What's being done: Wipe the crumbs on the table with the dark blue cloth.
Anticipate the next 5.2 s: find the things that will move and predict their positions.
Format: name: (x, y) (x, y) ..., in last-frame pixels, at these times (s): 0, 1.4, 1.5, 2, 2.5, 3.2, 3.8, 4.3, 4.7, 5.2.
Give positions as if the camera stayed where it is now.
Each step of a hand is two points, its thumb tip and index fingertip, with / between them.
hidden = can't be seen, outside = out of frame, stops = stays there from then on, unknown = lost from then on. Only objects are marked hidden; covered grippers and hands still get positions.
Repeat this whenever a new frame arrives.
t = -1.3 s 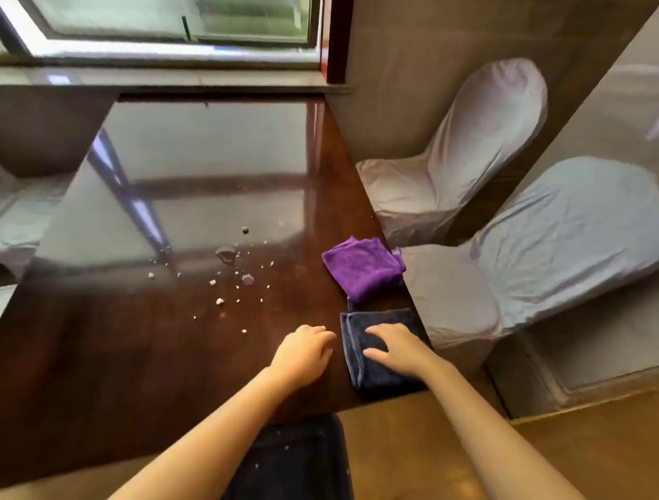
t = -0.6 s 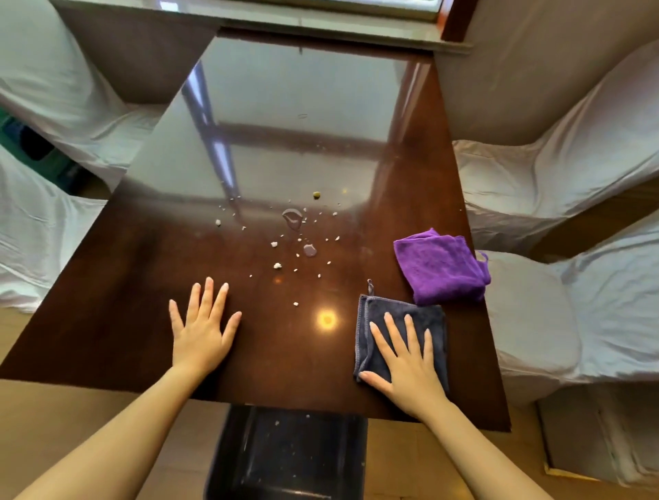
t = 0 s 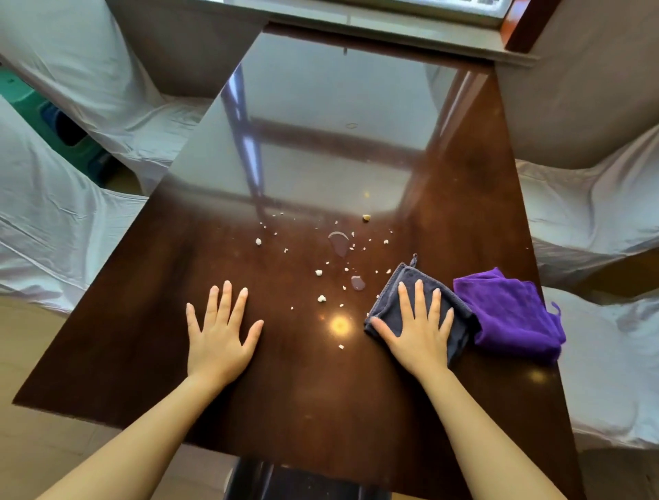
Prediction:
dark blue cloth: (422, 313) (353, 207) (343, 204) (307, 213) (292, 221) (316, 267) (346, 338) (357, 309) (328, 251) (288, 249)
white crumbs: (329, 268) (324, 285) (324, 285) (322, 282) (321, 281) (305, 300) (275, 277) (311, 330) stops
left hand: (258, 322)/(239, 289) (259, 306)/(244, 277) (259, 306)/(244, 277) (260, 306)/(245, 275) (259, 307)/(234, 276) (260, 306)/(233, 272) (260, 307)/(232, 273) (260, 306)/(232, 273) (259, 306)/(233, 271) (236, 325)/(221, 287)
right hand: (375, 318)/(405, 282) (334, 208)/(328, 187) (324, 207)/(317, 186) (287, 219)/(278, 197) (271, 227)/(259, 209) (296, 275)/(281, 252) (319, 344)/(312, 309) (332, 298)/(335, 269) (309, 248)/(300, 223) (268, 253)/(251, 235)

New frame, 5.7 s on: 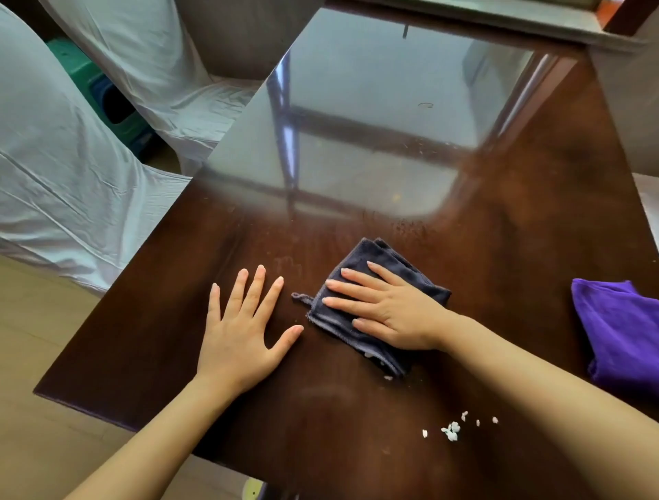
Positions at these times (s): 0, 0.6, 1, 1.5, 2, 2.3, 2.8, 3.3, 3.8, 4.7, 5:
dark blue cloth: (377, 304) (420, 380) (439, 339) (448, 359) (421, 363) (427, 395) (430, 460) outside outside outside outside
white crumbs: (451, 428) (428, 457) (414, 440) (399, 430) (401, 426) (405, 437) (387, 485) outside (341, 495) stops
left hand: (296, 324)/(276, 276) (315, 339)/(300, 287) (330, 352)/(313, 297) (324, 355)/(313, 299) (323, 357)/(312, 301) (326, 360)/(316, 304) (323, 361)/(313, 305) (320, 378)/(309, 323) stops
right hand: (352, 317)/(325, 294) (388, 384)/(366, 346) (402, 330)/(400, 289) (419, 326)/(440, 296) (380, 329)/(414, 298) (379, 370)/(411, 327) (378, 432)/(417, 382) (377, 494)/(397, 451) outside/(534, 466) outside/(447, 457) (451, 499)/(456, 462)

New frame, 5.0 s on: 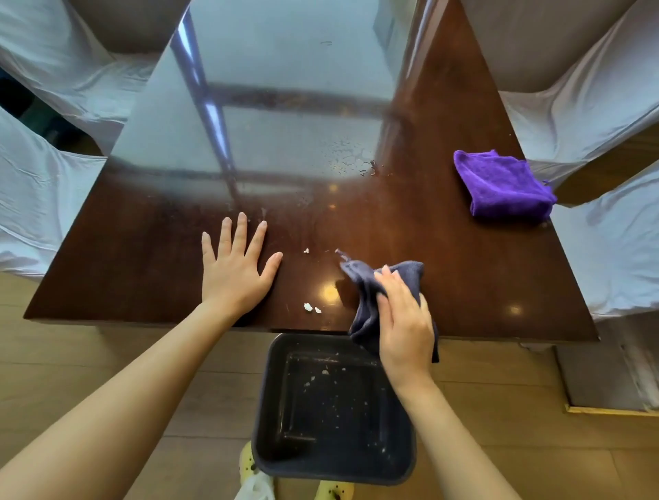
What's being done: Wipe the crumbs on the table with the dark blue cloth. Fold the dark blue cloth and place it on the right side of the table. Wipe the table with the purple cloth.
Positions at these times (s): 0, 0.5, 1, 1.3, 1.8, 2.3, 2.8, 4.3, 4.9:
dark blue cloth: (385, 301) (322, 244) (332, 316) (338, 340) (380, 298) (398, 301) (538, 262) (510, 261) (510, 261)
purple cloth: (504, 187) (504, 187) (504, 187) (504, 187) (504, 187) (504, 187) (504, 187) (505, 167) (432, 93)
left hand: (277, 253)/(260, 220) (256, 249)/(254, 218) (261, 251)/(255, 220) (261, 251)/(256, 221) (333, 248)/(334, 208) (370, 266)/(397, 250) (499, 227)/(527, 221) (482, 152)/(485, 145) (398, 66)/(404, 64)
right hand: (382, 294)/(382, 271) (303, 233)/(293, 222) (310, 332)/(302, 303) (331, 354)/(324, 325) (380, 291)/(370, 265) (391, 281)/(382, 256) (533, 248)/(535, 220) (530, 160)/(522, 157) (467, 85)/(459, 79)

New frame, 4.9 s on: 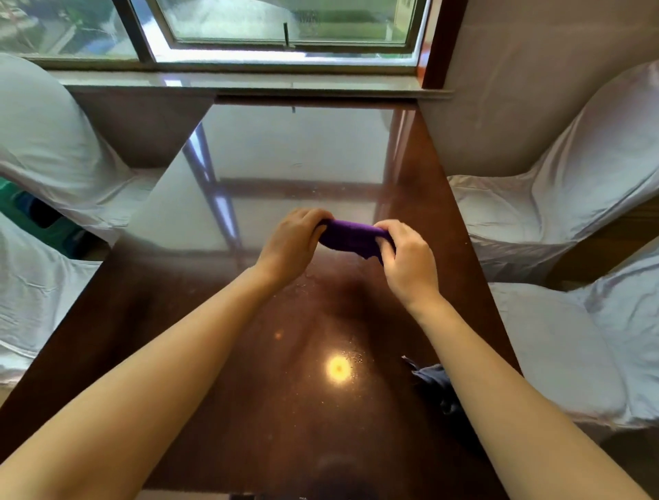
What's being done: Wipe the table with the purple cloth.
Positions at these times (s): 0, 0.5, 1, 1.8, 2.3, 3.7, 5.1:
purple cloth: (355, 237) (329, 314) (328, 299) (286, 246) (256, 232) (245, 343) (258, 361)
left hand: (317, 222)/(325, 217) (289, 335)/(298, 318) (179, 299)/(166, 277) (178, 299)/(165, 277) (177, 299)/(164, 275) (180, 301)/(167, 280) (151, 379)/(140, 347)
right hand: (381, 235)/(375, 228) (323, 320)/(327, 307) (294, 301)/(303, 273) (253, 248)/(264, 227) (226, 237)/(233, 219) (206, 357)/(221, 321) (213, 373)/(222, 336)

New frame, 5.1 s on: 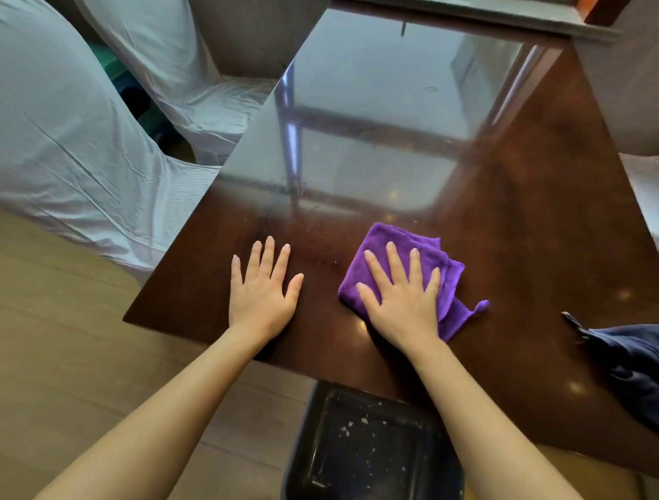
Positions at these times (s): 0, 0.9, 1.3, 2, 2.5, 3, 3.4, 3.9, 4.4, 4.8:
purple cloth: (404, 282) (513, 283) (484, 344) (427, 358) (506, 342) outside (623, 259) (620, 268) (560, 281) (550, 354)
left hand: (296, 275)/(282, 242) (298, 276)/(282, 243) (299, 275)/(284, 244) (397, 408)/(420, 347) (489, 330)/(497, 315) outside (604, 274)/(595, 268) (608, 291)/(591, 278) (430, 272)/(427, 239) (398, 294)/(387, 259)
right hand: (361, 283)/(369, 249) (478, 274)/(492, 251) (441, 338)/(462, 308) (418, 403)/(428, 350) (543, 348)/(518, 323) outside (643, 290)/(623, 273) (643, 302)/(621, 280) (543, 312)/(534, 299) (527, 387)/(533, 377)

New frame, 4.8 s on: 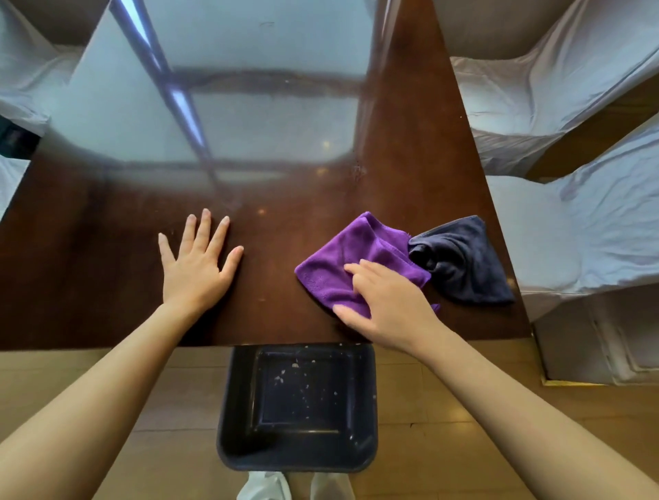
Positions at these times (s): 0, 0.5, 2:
purple cloth: (360, 267) (366, 315) (382, 188)
left hand: (238, 248)/(224, 217) (238, 249)/(224, 218) (378, 159)/(390, 142)
right hand: (338, 301)/(355, 290) (327, 345)/(343, 292) (380, 176)/(385, 162)

